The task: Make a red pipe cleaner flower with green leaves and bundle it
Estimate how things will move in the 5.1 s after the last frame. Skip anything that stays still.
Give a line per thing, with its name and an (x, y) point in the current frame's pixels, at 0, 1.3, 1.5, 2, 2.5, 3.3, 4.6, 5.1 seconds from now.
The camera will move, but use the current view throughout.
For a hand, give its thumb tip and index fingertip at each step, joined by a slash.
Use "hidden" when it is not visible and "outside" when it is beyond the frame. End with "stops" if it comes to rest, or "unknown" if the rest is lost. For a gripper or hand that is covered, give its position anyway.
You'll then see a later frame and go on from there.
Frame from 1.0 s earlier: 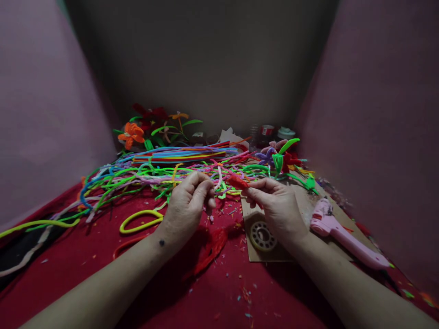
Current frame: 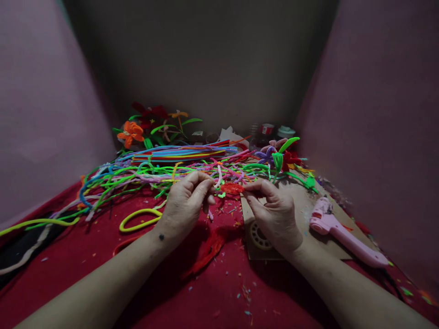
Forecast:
red pipe cleaner petal: (232, 189) (228, 195) (237, 183) (248, 174) (232, 188) (232, 191) stops
red and yellow handled scissors: (145, 229) (145, 229) (145, 229) (145, 229) (145, 229) (145, 229) (145, 229) (156, 233)
left hand: (214, 182)/(214, 188) (203, 173)/(203, 182) (196, 169)/(197, 186) (224, 193)/(226, 195) (223, 192)/(221, 191) (223, 189)/(223, 190) (158, 213)/(164, 207) (150, 238)/(145, 239)
right hand: (248, 192)/(244, 194) (246, 198)/(237, 205) (249, 189)/(249, 190) (249, 186)/(256, 185) (244, 193)/(246, 193) (249, 196)/(244, 198) stops

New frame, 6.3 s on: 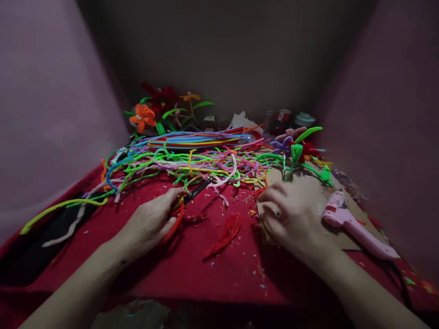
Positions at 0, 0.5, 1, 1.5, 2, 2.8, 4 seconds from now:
red pipe cleaner petal: (260, 193) (276, 187) stops
red pipe cleaner petal: (230, 229) (228, 221) (223, 223) (232, 222) (249, 182) (258, 179) (259, 184)
red and yellow handled scissors: (182, 203) (172, 204) (194, 205) (204, 202) (216, 192) (224, 203) (226, 209)
left hand: (175, 215)/(186, 196) (187, 213)/(187, 196) (213, 214)/(208, 215) (226, 216)/(227, 214) (214, 201)/(218, 186) (216, 211)/(223, 198) (219, 216)/(224, 206)
right hand: (267, 210)/(257, 206) (228, 255)/(214, 242) (236, 252)/(224, 248) (236, 238)/(244, 234) (252, 195)/(259, 194) (252, 194)/(261, 191) (249, 197)/(256, 192)

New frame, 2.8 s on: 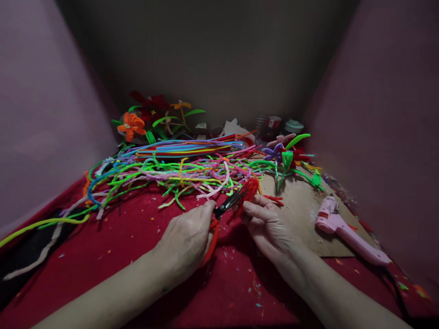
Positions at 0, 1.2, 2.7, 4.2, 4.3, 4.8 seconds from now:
red pipe cleaner petal: (250, 189) (252, 194) (249, 198) stops
left hand: (208, 224)/(216, 210) (212, 230)/(217, 218) (205, 227)/(213, 215) (210, 235)/(215, 225) (211, 237)/(215, 227) (208, 236)/(216, 222)
right hand: (245, 206)/(254, 202) (241, 209)/(249, 204) (241, 213)/(248, 209) (238, 213)/(245, 208) stops

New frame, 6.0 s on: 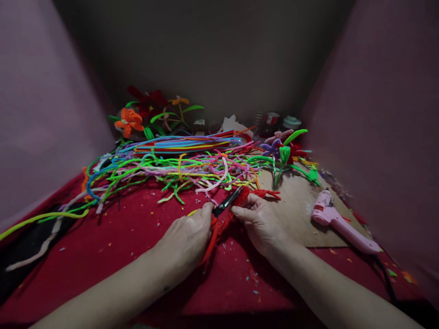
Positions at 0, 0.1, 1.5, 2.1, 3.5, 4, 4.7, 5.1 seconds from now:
red pipe cleaner petal: (241, 196) (241, 196) (240, 198) (237, 199) (233, 202) (230, 207) (227, 208) (226, 208)
red and yellow handled scissors: (215, 216) (215, 216) (213, 219) (196, 197) (168, 204) stops
left hand: (209, 226)/(213, 216) (208, 224)/(212, 215) (210, 229)/(215, 225) (191, 206)/(194, 196) (229, 199)/(232, 202) (224, 202)/(223, 207) (208, 184)/(205, 183) (209, 240)/(194, 239)
right hand: (232, 211)/(238, 206) (232, 211)/(239, 207) (231, 212)/(240, 209) (233, 214)/(239, 208) (230, 219)/(239, 213) (226, 226)/(237, 218) stops

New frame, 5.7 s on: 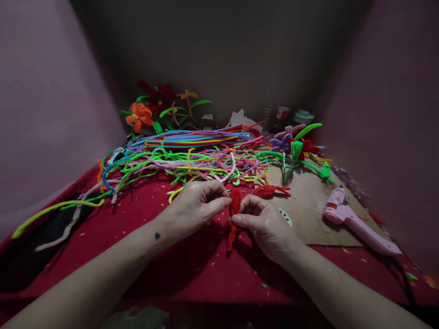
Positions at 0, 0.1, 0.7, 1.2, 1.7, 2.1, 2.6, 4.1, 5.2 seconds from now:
red pipe cleaner petal: (235, 201) (234, 202) (233, 203) (235, 206) (235, 204) (233, 206) (234, 209) (241, 195) (242, 168)
left hand: (229, 201)/(228, 207) (228, 202)/(227, 209) (221, 204)/(222, 209) (214, 190)/(214, 192) (227, 196)/(223, 206) (223, 202)/(224, 208) (213, 190)/(215, 193) (241, 205)/(239, 207) (248, 185)/(249, 184)
right hand: (232, 221)/(243, 214) (231, 221)/(241, 216) (235, 223)/(243, 214) (239, 225)/(246, 217) (239, 223)/(246, 216) (235, 226)/(242, 217) (242, 228)/(247, 218) (237, 210)/(249, 201) (278, 189)/(269, 185)

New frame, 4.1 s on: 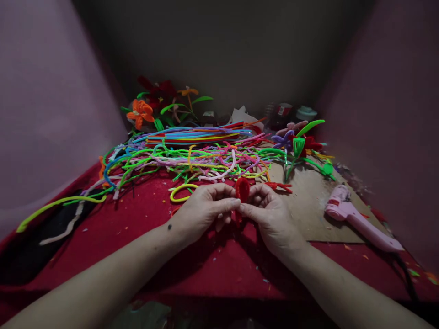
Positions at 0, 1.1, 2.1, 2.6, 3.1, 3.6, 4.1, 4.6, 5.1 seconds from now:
red pipe cleaner petal: (272, 186) (270, 187) (290, 170) (286, 172) (266, 176) (296, 155) (284, 158) (273, 164) (273, 166)
red pipe cleaner petal: (242, 191) (243, 165) (241, 176) (240, 179) (244, 175) (248, 198) (240, 197) stops
left hand: (242, 201)/(240, 203) (250, 181)/(250, 180) (248, 196)/(238, 185) (251, 199)/(248, 194) (240, 191)/(240, 194) (245, 211)/(237, 218) (225, 189)/(221, 197) (129, 177)/(132, 179) (123, 193)/(123, 198)
right hand: (238, 206)/(250, 198) (280, 186)/(271, 182) (279, 186)/(275, 180) (270, 185)/(263, 178) (256, 188)/(249, 188) (278, 170)/(276, 169) (270, 170)/(269, 171) (263, 178)/(265, 179) (262, 178)/(265, 181)

